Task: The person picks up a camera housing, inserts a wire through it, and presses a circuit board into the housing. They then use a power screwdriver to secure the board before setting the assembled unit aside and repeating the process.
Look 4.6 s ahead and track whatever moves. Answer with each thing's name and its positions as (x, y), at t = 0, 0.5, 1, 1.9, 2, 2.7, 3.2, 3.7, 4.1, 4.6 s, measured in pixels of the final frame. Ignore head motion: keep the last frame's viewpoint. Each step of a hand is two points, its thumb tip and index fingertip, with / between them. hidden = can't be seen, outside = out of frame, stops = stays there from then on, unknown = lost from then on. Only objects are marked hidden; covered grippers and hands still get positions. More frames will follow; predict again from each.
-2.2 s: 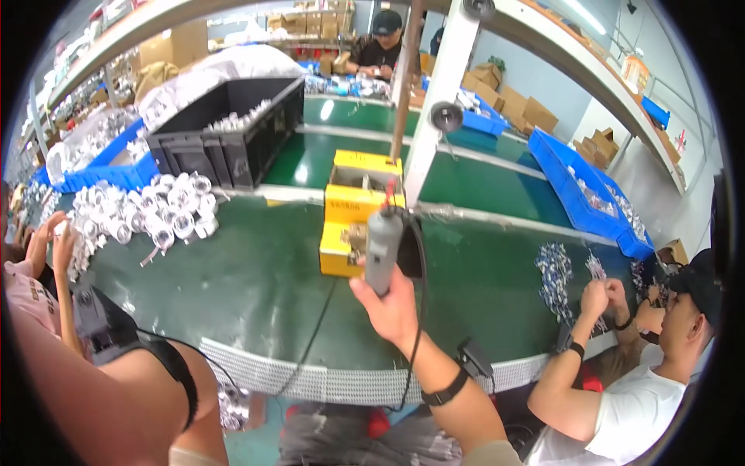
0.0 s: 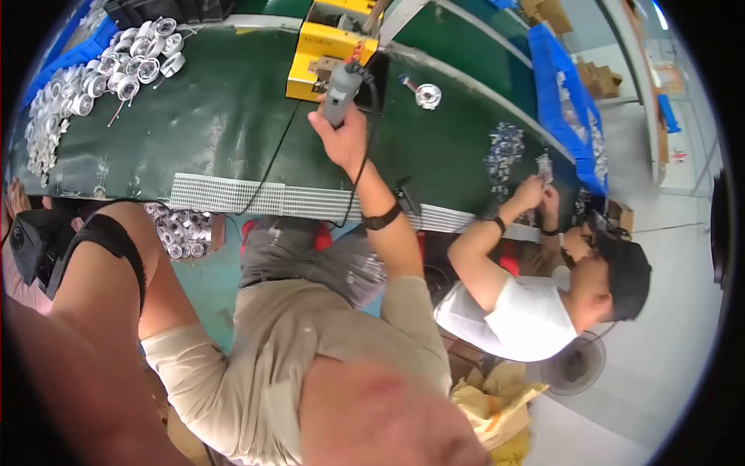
gray power screwdriver: (341, 93) (344, 112) (328, 77) stops
white round camera housing with wire: (427, 97) (427, 97) (404, 120) (353, 173) (339, 175) (322, 148) (323, 150) (329, 145) (332, 145) (334, 153)
right hand: (312, 115)/(323, 102) (315, 136)/(327, 116) (406, 91)/(418, 76) (349, 170)/(368, 148) (343, 171)/(361, 146) (350, 150)/(348, 149) (342, 164)/(345, 171) (353, 152)/(356, 147) (347, 153)/(338, 144) (334, 158)/(344, 146)

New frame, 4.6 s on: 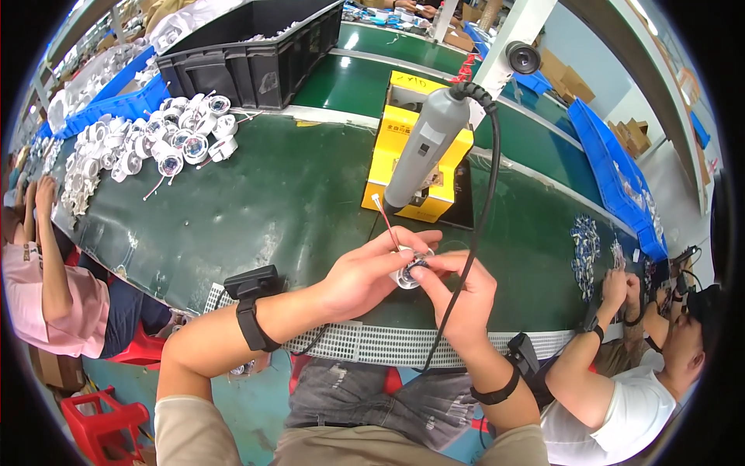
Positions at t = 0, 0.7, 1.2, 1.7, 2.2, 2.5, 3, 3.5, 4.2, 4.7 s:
gray power screwdriver: (426, 148) (424, 149) (498, 116) (491, 120) (491, 195) (488, 202) (492, 206) (480, 175) (449, 175) (441, 176)
white round camera housing with wire: (410, 268) (405, 269) (408, 264) (406, 266) (403, 262) (404, 263) (396, 262) (253, 115) stops
left hand: (407, 252)/(429, 242) (410, 267)/(411, 251) (408, 259)/(413, 251) (406, 261)/(410, 252) (402, 253)/(410, 246) (403, 254)/(412, 250) (398, 251)/(405, 245) (324, 205)/(319, 170) (341, 199)/(339, 183) (344, 203)/(342, 192)
right hand: (416, 274)/(428, 258) (395, 199)/(422, 149) (475, 115)/(487, 94) (465, 121)/(475, 104) (471, 202)/(473, 167) (465, 211)/(469, 173) (428, 238)/(442, 194) (429, 188)/(458, 162) (410, 198)/(425, 171) (390, 208)/(423, 174)

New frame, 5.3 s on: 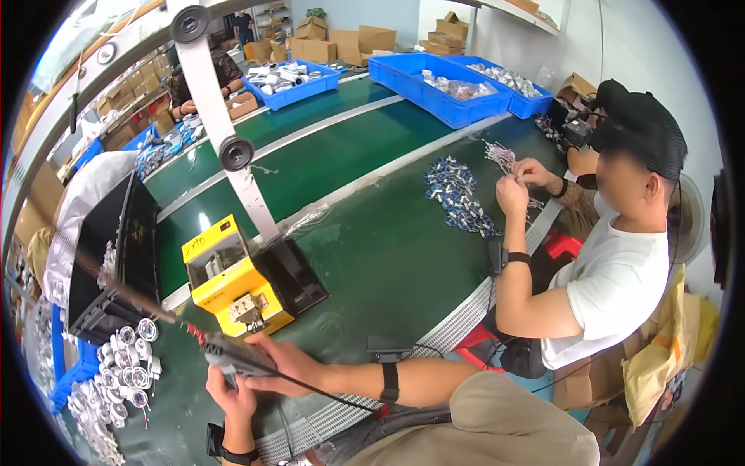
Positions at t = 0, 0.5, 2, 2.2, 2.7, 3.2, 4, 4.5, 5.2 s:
gray power screwdriver: (236, 355) (234, 345) (212, 337) (212, 337) (212, 337) (212, 337) (212, 337) (212, 337) (229, 295)
white round camera housing with wire: hidden hidden (329, 359) (319, 365) (315, 369) (321, 372) (317, 370) (325, 366) (307, 347)
left hand: (241, 372)/(234, 367) (231, 361)/(228, 353) (334, 375)/(325, 339) (325, 377)/(316, 346) (301, 361)/(322, 347) (305, 353)/(328, 349) (301, 369)/(315, 346) (315, 368)/(318, 334) (301, 348)/(301, 336)
right hand: (248, 383)/(247, 348) (238, 364)/(239, 323) (329, 345)/(326, 338) (341, 346)/(338, 337) (344, 366)/(349, 366) (333, 368)/(345, 369) (335, 366)/(326, 357) (330, 363)/(332, 341) (246, 281)/(247, 239)

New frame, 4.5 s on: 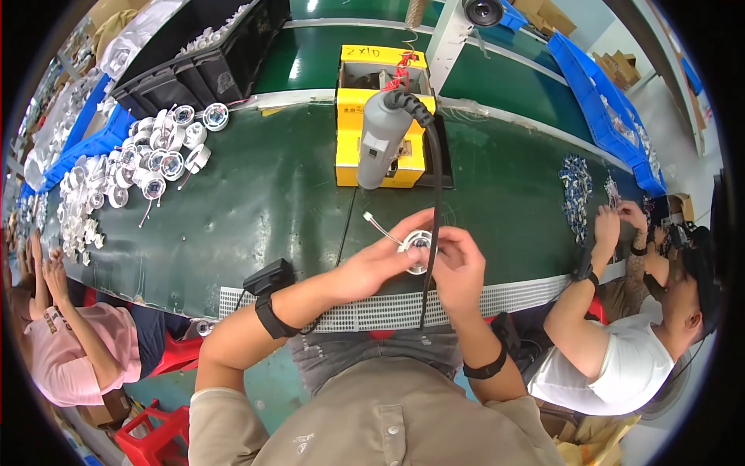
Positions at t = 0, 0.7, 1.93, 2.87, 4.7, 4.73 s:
gray power screwdriver: (382, 137) (469, 108) (451, 163) (439, 167) (421, 173) (417, 176)
white round camera housing with wire: (418, 252) (395, 222) (393, 217) (389, 218) (212, 152) (212, 152)
left hand: (419, 248)/(435, 217) (389, 219)/(392, 208) (385, 215)/(390, 207) (382, 213)/(386, 203) outside/(503, 451) outside/(514, 454)
right hand: (422, 252)/(437, 232) (432, 114)/(454, 80) (423, 167)/(431, 135) (411, 177)/(420, 147) (381, 193)/(399, 158) (381, 198)/(400, 163)

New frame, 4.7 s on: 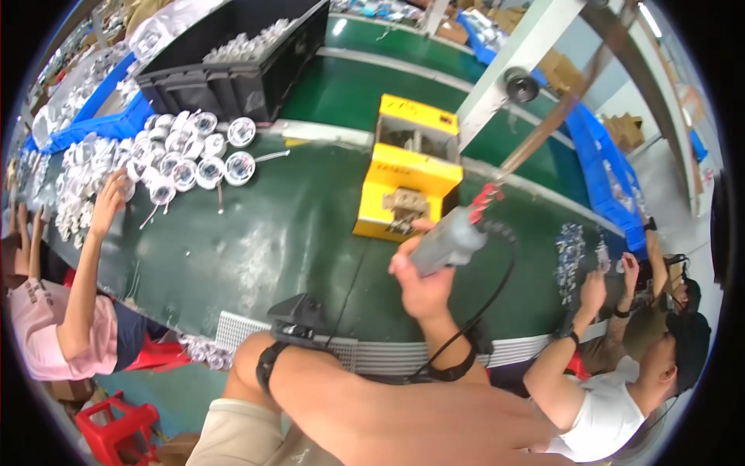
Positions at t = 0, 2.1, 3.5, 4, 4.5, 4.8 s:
gray power screwdriver: (447, 243) (427, 243) (424, 247) (419, 209) stops
white round camera housing with wire: hidden hidden (626, 395) (626, 395) (543, 374) (492, 333)
right hand: (403, 251)/(425, 220) (387, 246)/(399, 224) (372, 251)/(385, 229) (466, 224)/(503, 201) (454, 278)/(464, 237) (421, 300)/(423, 259)

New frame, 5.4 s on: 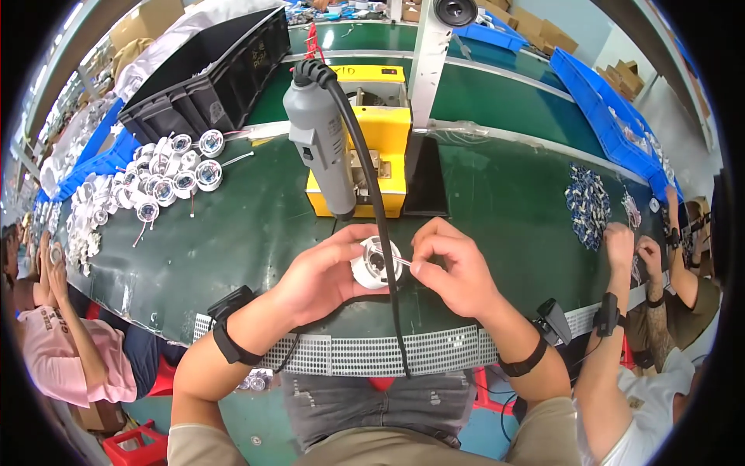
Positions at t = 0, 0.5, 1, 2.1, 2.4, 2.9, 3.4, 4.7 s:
gray power screwdriver: (320, 142) (320, 142) (320, 142) (320, 142) (320, 142) (396, 95) (377, 95) (395, 176)
white round camera housing with wire: (376, 263) (389, 276) (376, 263) (357, 287) (299, 289) (261, 269) (275, 262) (262, 261)
left hand: (359, 246)/(385, 232) (368, 241)/(397, 241) (355, 235)/(375, 217) (397, 279)/(406, 239) (390, 265)/(403, 242) (377, 249)/(388, 238) (376, 249)/(388, 237) (364, 239)/(377, 227)
right hand: (415, 269)/(419, 270) (402, 277)/(410, 271) (412, 265)/(405, 255) (394, 269)/(399, 247) (367, 213)/(388, 154) (395, 104)/(419, 64) (382, 97)/(401, 70) (419, 165)/(414, 134)

